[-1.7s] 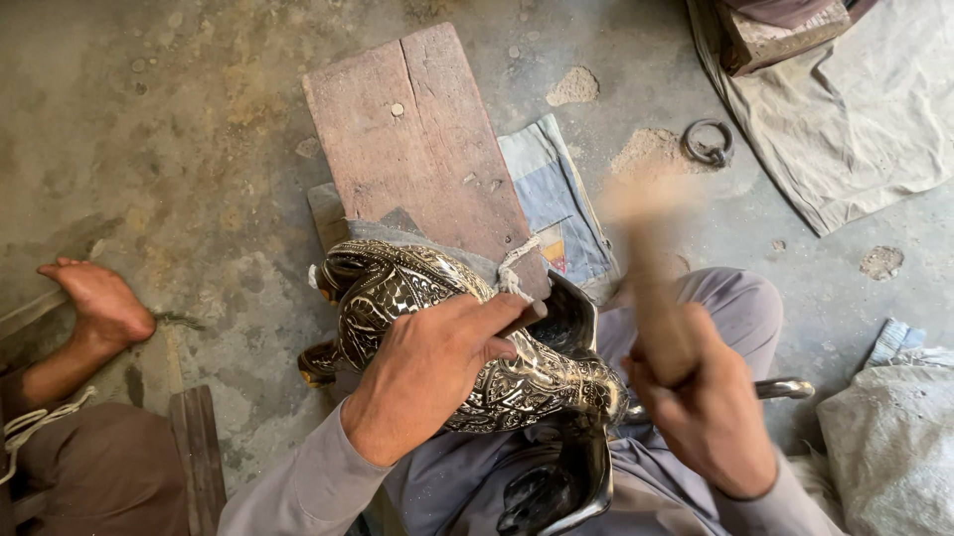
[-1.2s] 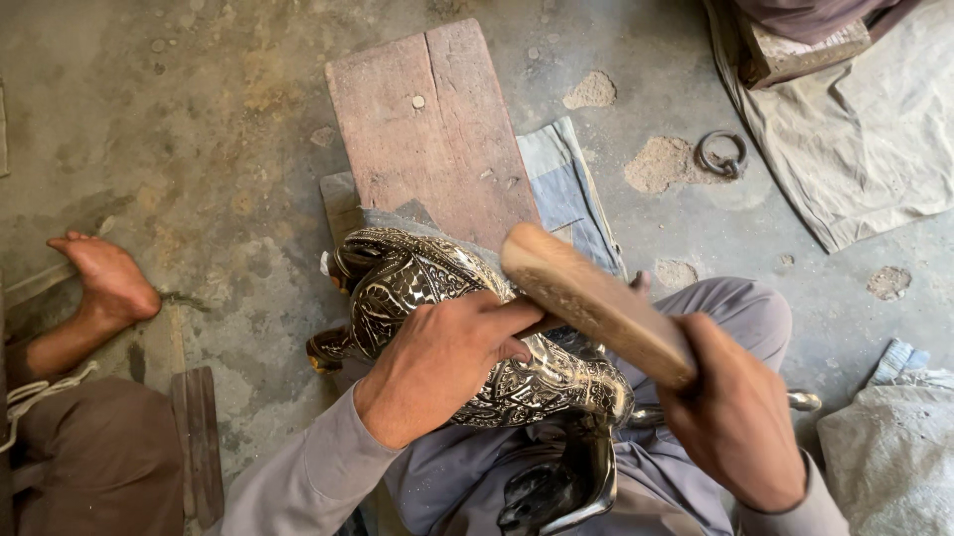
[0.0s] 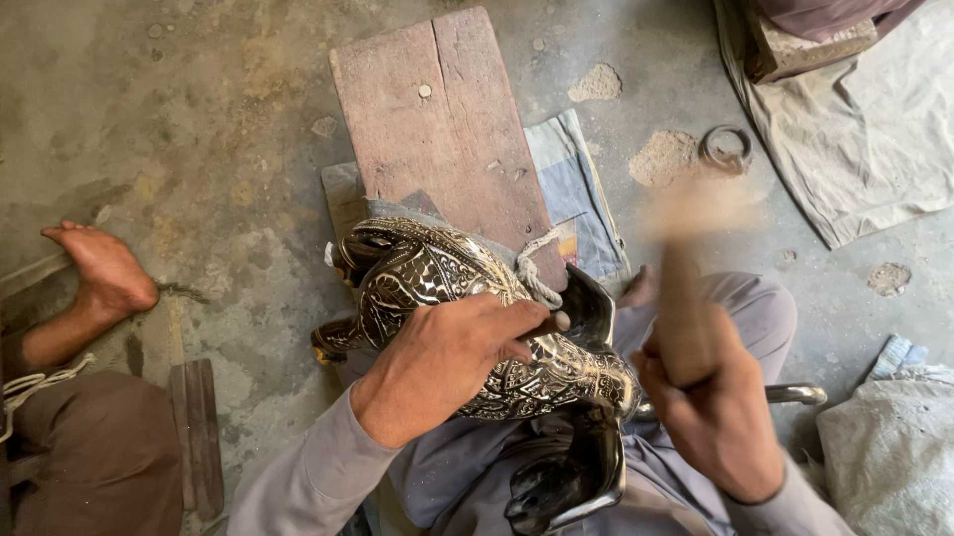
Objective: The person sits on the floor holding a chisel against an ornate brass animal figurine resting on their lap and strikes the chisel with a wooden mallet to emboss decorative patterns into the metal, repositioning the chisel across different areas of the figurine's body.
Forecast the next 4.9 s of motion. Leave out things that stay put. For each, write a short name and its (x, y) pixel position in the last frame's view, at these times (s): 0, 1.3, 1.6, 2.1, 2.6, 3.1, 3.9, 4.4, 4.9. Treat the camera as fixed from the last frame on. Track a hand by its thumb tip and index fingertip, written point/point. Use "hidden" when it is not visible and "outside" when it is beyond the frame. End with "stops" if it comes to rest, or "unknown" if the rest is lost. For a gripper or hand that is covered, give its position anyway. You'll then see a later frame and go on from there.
wooden mallet: (689, 283) (504, 238) (489, 263) (563, 288) (526, 302) (474, 265) (530, 319) (473, 318) (506, 363)
small metal chisel: (549, 325) (470, 318) (473, 324) (475, 328) (477, 332) (478, 336) hidden hidden hidden
left hand: (505, 337)/(543, 312) (488, 335)/(468, 314) (490, 338)/(470, 318) (492, 346)/(475, 325) (489, 348)/(475, 330) (490, 348)/(477, 332) (486, 359)/(481, 345) (488, 365)/(483, 353) (479, 375)/(469, 361)
right hand: (650, 362)/(665, 344) (652, 267)/(632, 224) (621, 280)/(624, 240) (641, 273)/(627, 250) (614, 279)/(609, 250) (619, 280)/(601, 250) (627, 297)/(608, 272) (621, 323)/(601, 284) (624, 324)/(591, 296)

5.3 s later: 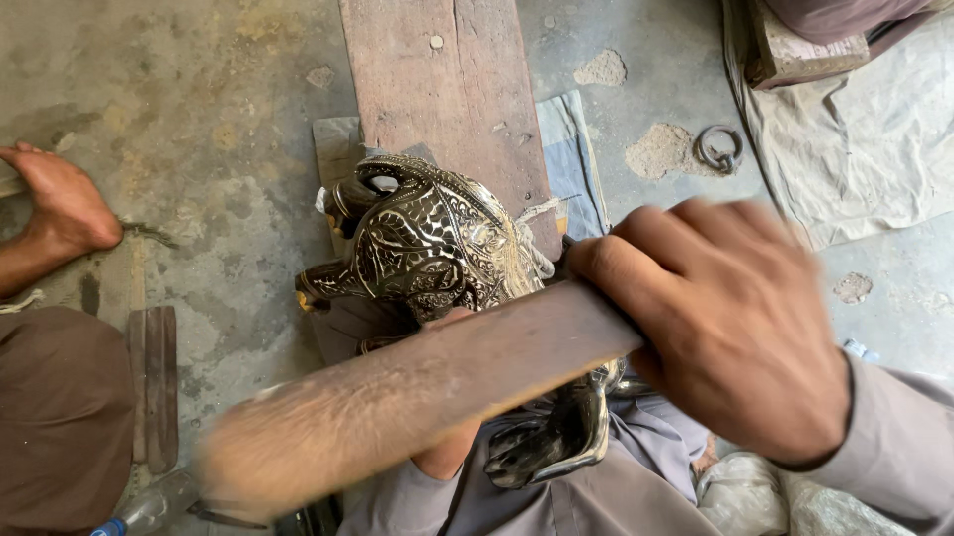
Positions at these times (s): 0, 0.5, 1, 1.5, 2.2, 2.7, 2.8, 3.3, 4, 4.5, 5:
wooden mallet: (484, 365) (583, 330) (527, 385) (671, 315) (706, 332) (642, 315) (660, 317) (726, 294) (678, 334) (732, 274) (707, 297)
small metal chisel: hidden hidden (412, 346) (581, 276) (578, 293) (578, 282) (572, 283) (565, 283) (540, 294) (552, 296) (541, 302)
left hand: (478, 343)/(467, 330) (479, 359)/(468, 338) (443, 350)/(431, 325) (572, 302)/(587, 260) (550, 305)/(578, 281) (558, 301)/(582, 270) (552, 303)/(569, 274) (549, 308)/(567, 272) (539, 312)/(552, 274) (531, 317)/(552, 281) (521, 319)/(545, 285)
right hand: (620, 294)/(588, 255) (592, 298)/(589, 279) (610, 349)/(591, 307) (626, 389)/(651, 373) (659, 384)/(690, 337) (660, 372)/(685, 319) (665, 374)/(681, 319) (673, 367)/(705, 296) (696, 363)/(700, 288) (700, 352)/(714, 291) (707, 352)/(714, 289)

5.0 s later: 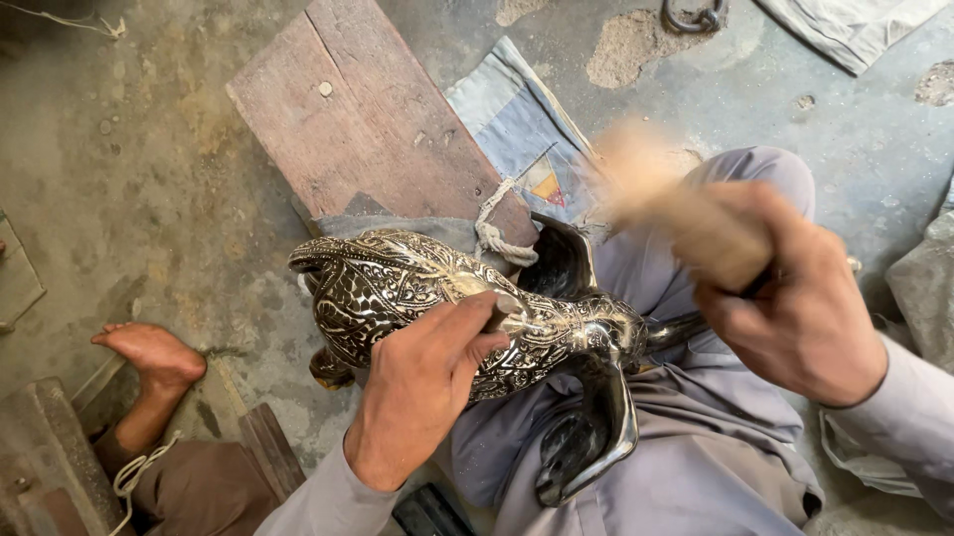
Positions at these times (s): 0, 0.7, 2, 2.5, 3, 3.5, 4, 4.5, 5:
wooden mallet: (693, 220) (662, 282) (619, 353) (627, 382) (674, 343) (658, 348) (683, 271) (725, 178) (733, 222)
small metal chisel: (501, 311) hidden hidden (480, 362) (467, 348) (453, 333) (438, 316) (527, 293) (564, 296)
left hand: (490, 336)/(496, 294) (488, 348)/(492, 317) (456, 372)/(477, 339) (475, 389)/(476, 354) (472, 375)/(475, 357) (463, 396)/(478, 358) (471, 310)/(454, 288) (529, 317)/(531, 275) (538, 319)/(564, 284)
right hand: (721, 281)/(695, 209) (715, 286)/(680, 231) (665, 344)/(676, 290) (688, 337)/(663, 286) (665, 348)/(665, 293) (667, 362)/(668, 297) (711, 349)/(733, 302) (685, 321)/(722, 242) (692, 344)/(704, 300)

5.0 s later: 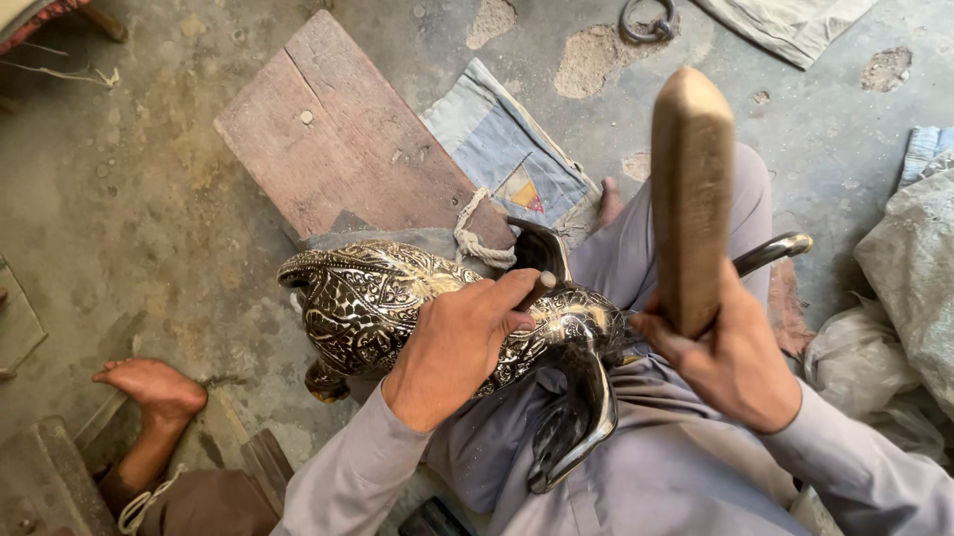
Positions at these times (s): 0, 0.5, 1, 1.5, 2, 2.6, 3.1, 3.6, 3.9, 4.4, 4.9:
wooden mallet: (692, 208) (608, 286) (602, 287) (739, 262) (697, 280) (696, 294) (622, 325) (716, 317) (616, 335) (688, 344) (743, 331)
small metal chisel: (537, 289) (541, 296) (547, 305) (554, 313) (552, 318) (561, 327) (551, 335) (566, 342) (551, 356) (567, 355) (563, 362)
left hand: (514, 313)/(536, 277) (526, 321)/(542, 280) (518, 322)/(549, 292) (528, 334)/(556, 303) (530, 338)/(552, 306) (534, 341)/(554, 322) (536, 350)/(566, 330) (534, 357)/(567, 336) (538, 364)/(568, 345) (529, 367)/(550, 349) (528, 372)/(542, 352)
right hand: (665, 328)/(673, 285) (661, 345)/(688, 294) (637, 358)/(657, 320) (645, 353)/(675, 320) (636, 352)/(654, 335) (634, 355)/(653, 332) (632, 360)/(641, 330) (632, 354)/(650, 331) (634, 362)/(646, 340) (636, 360)/(646, 340) (634, 357)/(654, 333)

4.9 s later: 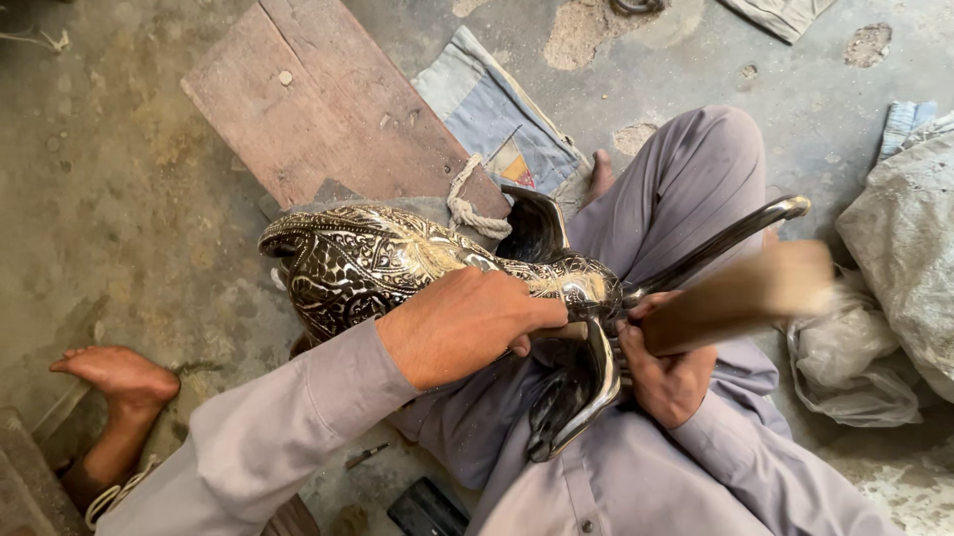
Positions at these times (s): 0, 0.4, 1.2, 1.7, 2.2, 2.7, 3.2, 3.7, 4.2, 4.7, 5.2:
wooden mallet: (738, 298) (731, 308) (742, 212) (584, 245) (574, 317) (567, 290) (545, 343) (558, 393) (557, 338) (501, 352) (505, 447)
small metal chisel: (560, 331) (560, 332) (378, 368) (448, 341) hidden hidden hidden (482, 338) (481, 340) stops
left hand: (525, 342)/(539, 321) (524, 341)/(544, 324) (413, 359)/(383, 346) (477, 329)/(445, 324) (496, 340)/(474, 319) (506, 339)/(476, 307) (497, 334)/(476, 325) (501, 342)/(489, 323) (490, 346)/(461, 326) (518, 351)/(501, 331) (512, 357)/(488, 339)
right hand: (628, 327)/(650, 303) (632, 326)/(637, 311) (686, 301)/(717, 277) (671, 261)/(638, 196) (567, 272)/(561, 240) (555, 271)/(523, 236) (609, 276)/(546, 253) (618, 290)/(528, 266) (630, 285)/(567, 258) (554, 329)/(457, 289) (573, 337)/(488, 297)

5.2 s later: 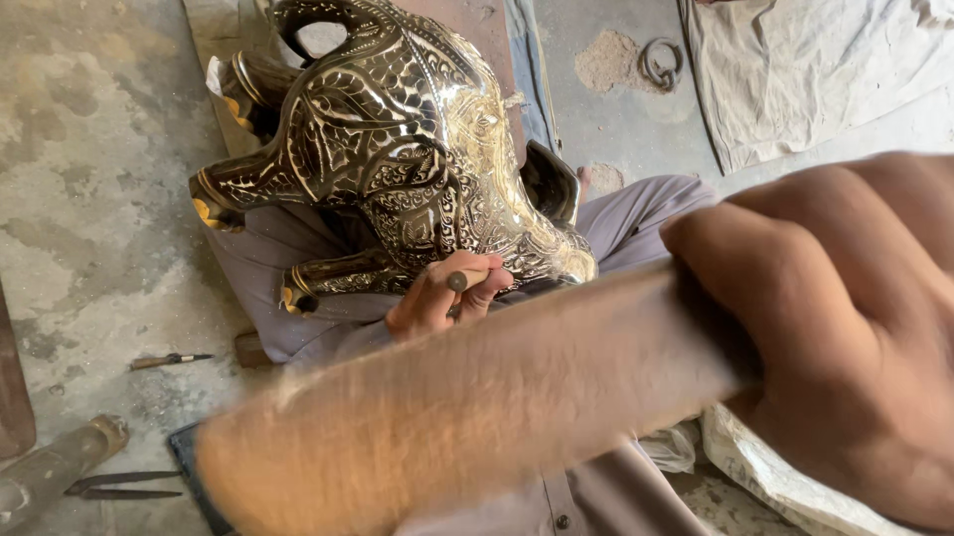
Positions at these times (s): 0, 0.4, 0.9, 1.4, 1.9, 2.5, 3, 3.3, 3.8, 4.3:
wooden mallet: (559, 380) (548, 376) (600, 332) (629, 330) (722, 229) (749, 260) (604, 280) (654, 288) (597, 295) (655, 299)
small metal chisel: (467, 278) (464, 284) (468, 301) (441, 304) (525, 220) (600, 246) (596, 262) (593, 271) (596, 278) (598, 284)
left hand: (493, 305)/(486, 276) (490, 289)/(472, 280) (508, 299)/(498, 280) (470, 296)/(447, 285) (539, 247)/(536, 214) (577, 261)/(608, 229) (563, 273)/(600, 256) (561, 285)/(592, 265) (571, 288)/(611, 267) (565, 293)/(596, 279)
right hand: (692, 294)/(662, 212) (651, 298)/(635, 221) (697, 309)/(655, 243) (714, 300)/(680, 245) (682, 309)/(705, 292) (663, 325)/(687, 310) (634, 336)/(670, 303) (629, 341)/(664, 309) (620, 370)/(652, 336) (626, 363)/(664, 334)

